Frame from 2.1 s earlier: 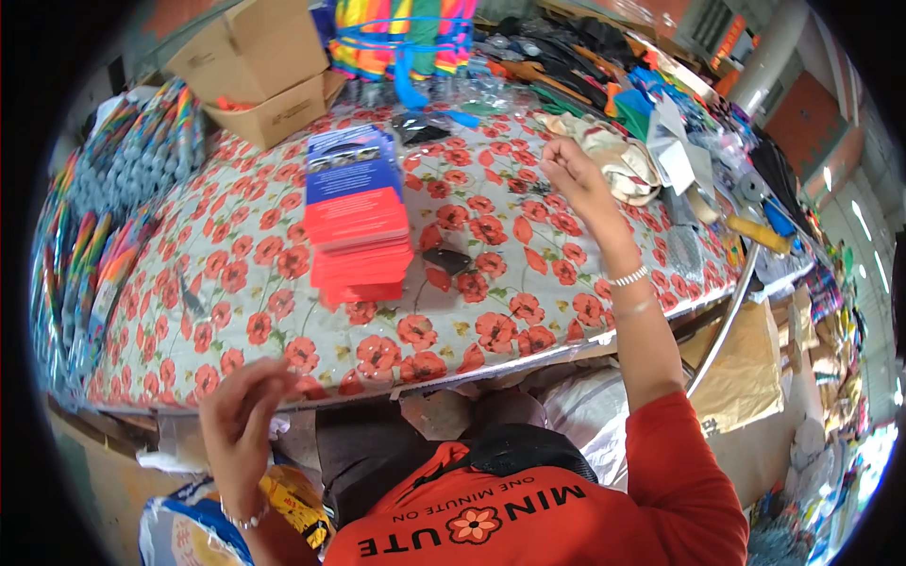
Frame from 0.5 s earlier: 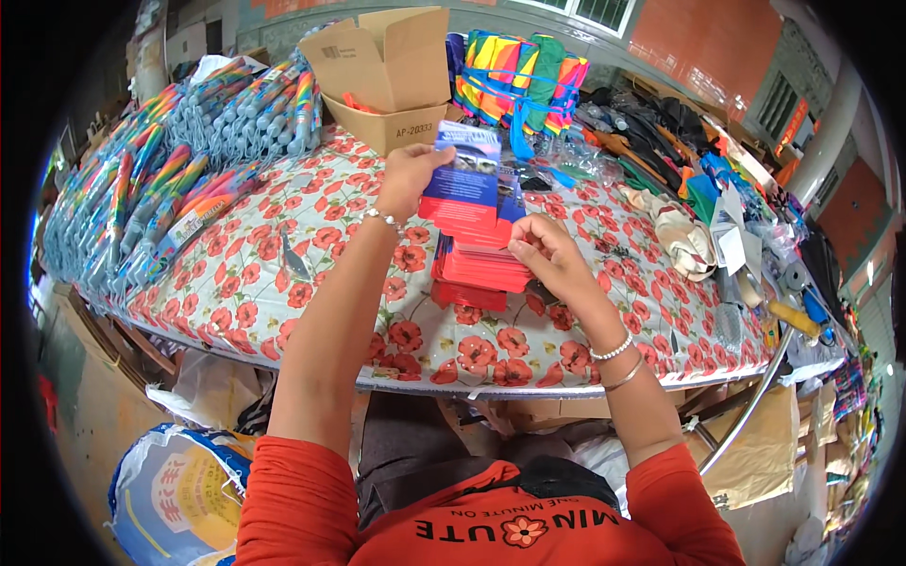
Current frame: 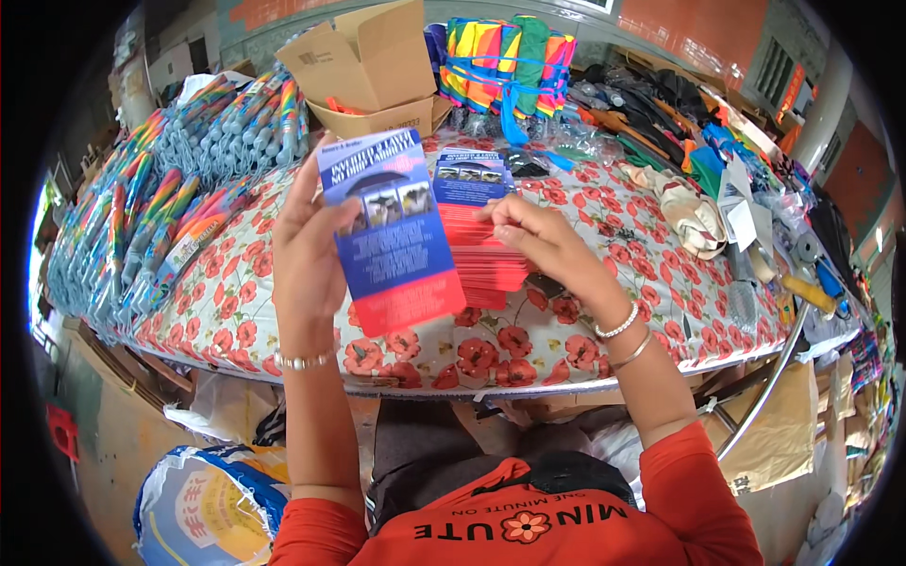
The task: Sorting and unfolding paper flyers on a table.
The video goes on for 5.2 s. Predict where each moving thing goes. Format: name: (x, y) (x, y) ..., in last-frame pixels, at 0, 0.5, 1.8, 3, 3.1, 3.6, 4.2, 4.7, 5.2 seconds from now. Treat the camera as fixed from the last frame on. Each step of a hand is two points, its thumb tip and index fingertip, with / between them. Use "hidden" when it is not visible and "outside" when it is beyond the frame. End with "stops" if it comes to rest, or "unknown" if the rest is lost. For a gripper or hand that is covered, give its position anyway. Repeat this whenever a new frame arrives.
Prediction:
blue and red umbrella flyer: (391, 235) (466, 325) (492, 339) (495, 339) (500, 338) (511, 344) (541, 388) (196, 440) (240, 522)
thin black tag string: hidden hidden hidden (514, 296) (521, 300) (519, 319) hidden hidden hidden
left hand: (357, 204)/(345, 144) (442, 313)/(422, 221) (448, 288)/(461, 287) (481, 308)/(486, 285) (494, 310)/(506, 291) (501, 324)/(465, 232) (506, 318)/(519, 248) (135, 465)/(135, 433) (196, 529)/(201, 531)
right hand: (499, 234)/(506, 234) (503, 228)/(506, 216) (504, 296)/(513, 281) (526, 302)/(528, 286) (526, 304)/(530, 288) (522, 321)/(527, 303) (529, 339)/(518, 299) (522, 265)/(505, 233) (513, 246)/(502, 235)

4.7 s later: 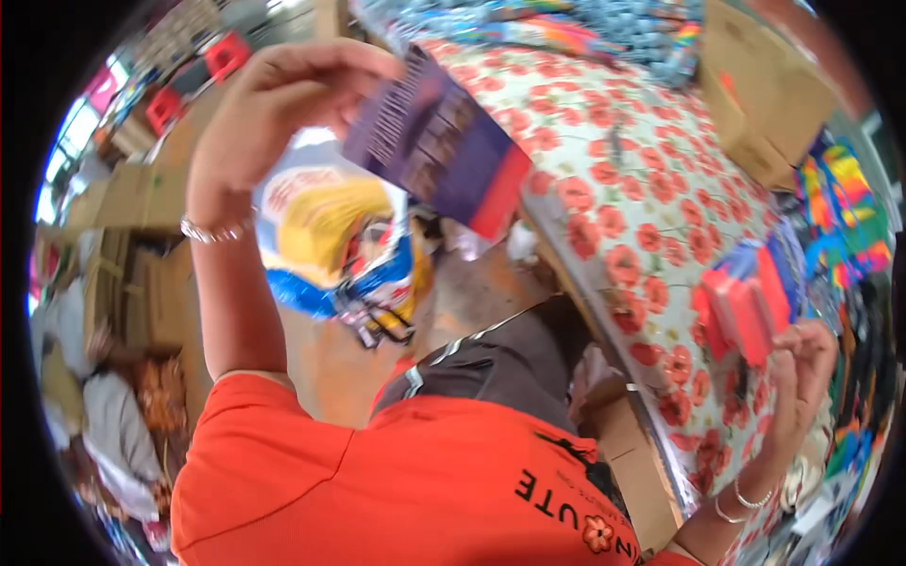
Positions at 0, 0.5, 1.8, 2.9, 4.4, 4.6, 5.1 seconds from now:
blue and red umbrella flyer: (437, 144) (324, 236) hidden hidden hidden hidden hidden
blue and red umbrella flyer: (750, 276) (750, 276) (750, 276) (795, 227) (700, 370) (691, 356) (687, 311)
left hand: (340, 92)/(380, 73) (281, 202)/(283, 207) (663, 151)/(672, 146) (781, 164)/(783, 153) (762, 344)/(759, 343) (752, 326)/(752, 330) (738, 277)/(737, 276)
right hand: (781, 354)/(794, 324) (780, 335)/(781, 320) (782, 401)/(783, 408) (785, 425)/(785, 428) (785, 318)/(777, 317) (777, 301)/(768, 300) (783, 289)/(794, 272)

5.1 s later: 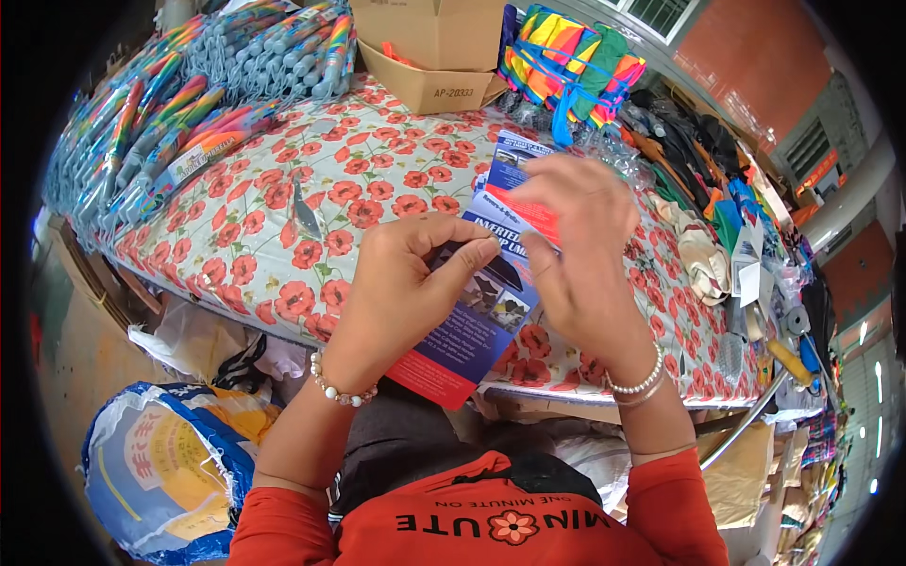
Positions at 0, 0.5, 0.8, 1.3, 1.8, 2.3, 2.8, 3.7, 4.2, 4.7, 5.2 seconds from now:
blue and red umbrella flyer: (467, 314) (469, 292) (476, 290) (493, 298) (508, 273) (486, 286) (513, 338) (515, 364) (503, 293) (522, 346) (520, 351)
thin black tag string: hidden hidden hidden hidden hidden hidden hidden (522, 224) (538, 247) (550, 282) (555, 286)
left hand: (486, 250)/(487, 247) (475, 248)/(469, 184) (478, 259)/(469, 182) (493, 280)/(497, 210) (475, 231)/(502, 204) (476, 210)/(490, 203) (481, 192)/(494, 199) (502, 221)/(506, 220) (505, 254)/(510, 235) (515, 273)/(551, 217) (525, 272)/(595, 218)
right hand: (538, 228)/(538, 203) (523, 226)/(525, 216) (536, 208)/(538, 202) (533, 214)/(534, 208) (534, 245)/(537, 236) (524, 259)/(520, 257) (540, 230)/(545, 200) (545, 238)/(526, 232) (544, 268)/(547, 250) (544, 288)/(553, 269) (547, 288)/(561, 269)

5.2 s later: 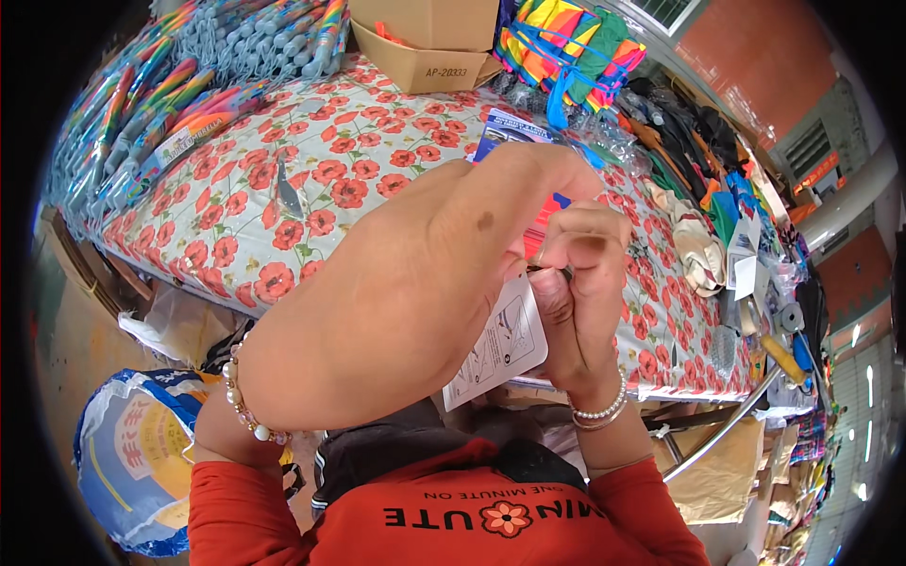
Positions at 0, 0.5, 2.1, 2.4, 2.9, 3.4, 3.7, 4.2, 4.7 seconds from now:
blue and red umbrella flyer: (497, 337) (519, 337) hidden hidden hidden hidden hidden hidden hidden
thin black tag string: hidden hidden hidden hidden hidden hidden hidden (688, 272) (588, 279)
left hand: (502, 251)/(579, 192) (503, 252)/(543, 196) (115, 404)/(109, 372) (184, 347)/(196, 314) (341, 274)/(358, 246) (499, 302)/(511, 290) (493, 323)/(502, 311) (642, 296)/(652, 271) (581, 293)/(583, 287)
right hand: (527, 270)/(543, 250) (534, 268)/(533, 242) (644, 210)/(646, 201) (629, 238)/(633, 235) (640, 220)/(642, 220) (669, 221)/(662, 224) (686, 222)/(679, 219) (709, 283)/(688, 266) (597, 293)/(594, 280)

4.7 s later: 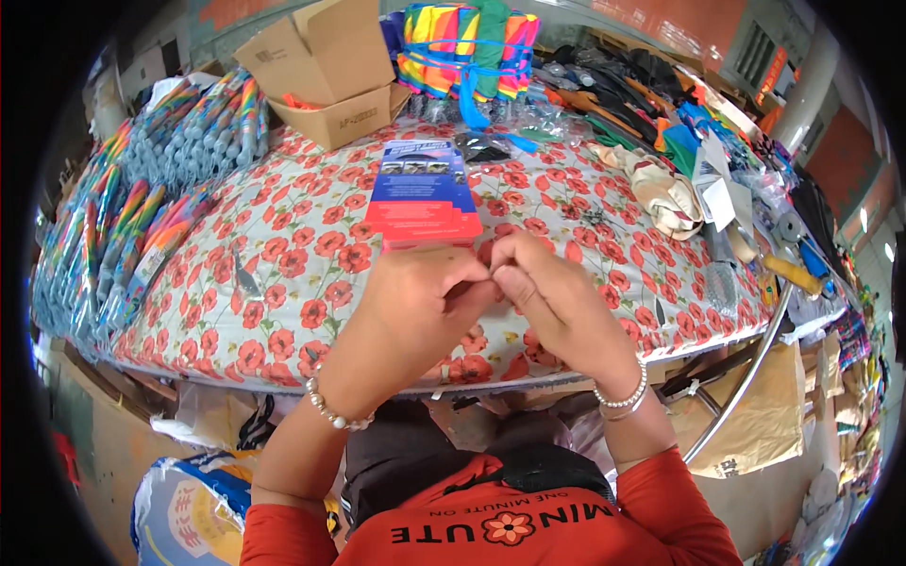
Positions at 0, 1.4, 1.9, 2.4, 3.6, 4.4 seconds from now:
blue and red umbrella flyer: (420, 190) (405, 165) (386, 156) (385, 284) (368, 278) (375, 289)
thin black tag string: (491, 275) hidden hidden hidden (381, 161) hidden
left hand: (488, 290)/(485, 284) (367, 113)/(372, 115) (338, 98)/(352, 89) (328, 226)/(350, 182) (295, 234)/(317, 194) (306, 237)/(327, 196)
right hand: (505, 284)/(501, 273) (501, 176)/(499, 180) (496, 141)/(498, 149) (394, 174)/(396, 164) (388, 151)/(384, 156) (373, 195)/(377, 188)

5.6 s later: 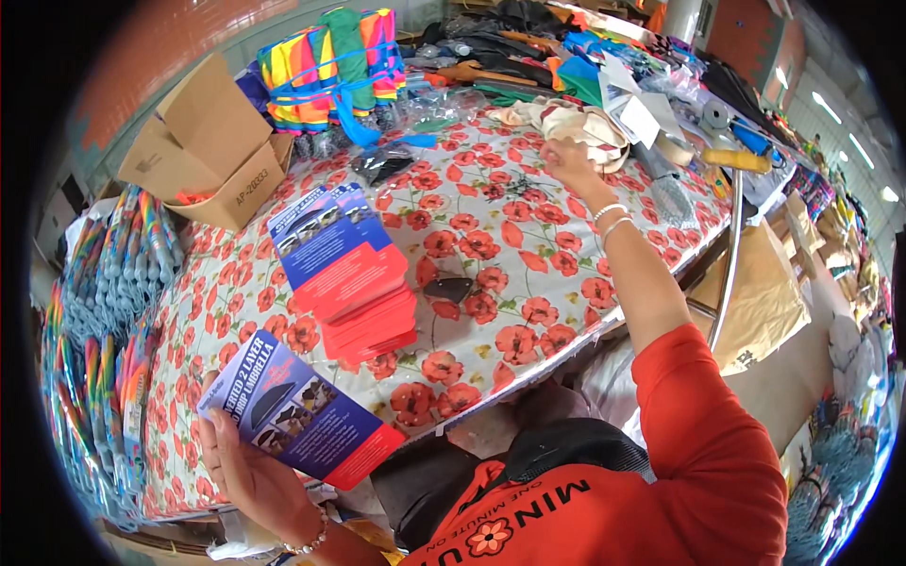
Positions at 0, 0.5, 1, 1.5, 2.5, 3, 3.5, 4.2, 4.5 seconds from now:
blue and red umbrella flyer: (302, 413) (313, 403) (334, 385) (348, 371) (398, 470) (411, 452) (381, 478) (384, 476) (401, 478)
thin black tag string: hidden hidden hidden (342, 320) (336, 371) (334, 393) (343, 384) (357, 372) (361, 378)
left hand: (219, 432)/(213, 406) (229, 417)/(223, 387) (246, 388)/(238, 356) (269, 366)/(275, 313) (342, 431)/(336, 400) (289, 408)/(314, 401) (330, 429)/(347, 420) (349, 407)/(368, 386) (350, 408)/(366, 386)
right hand: (549, 167)/(545, 156) (516, 184)/(519, 177) (529, 135)/(526, 140) (358, 279)/(364, 261) (361, 421)/(358, 408) (363, 386)/(358, 374) (359, 397)/(338, 376) (364, 373)/(358, 362) (371, 375)/(360, 365)

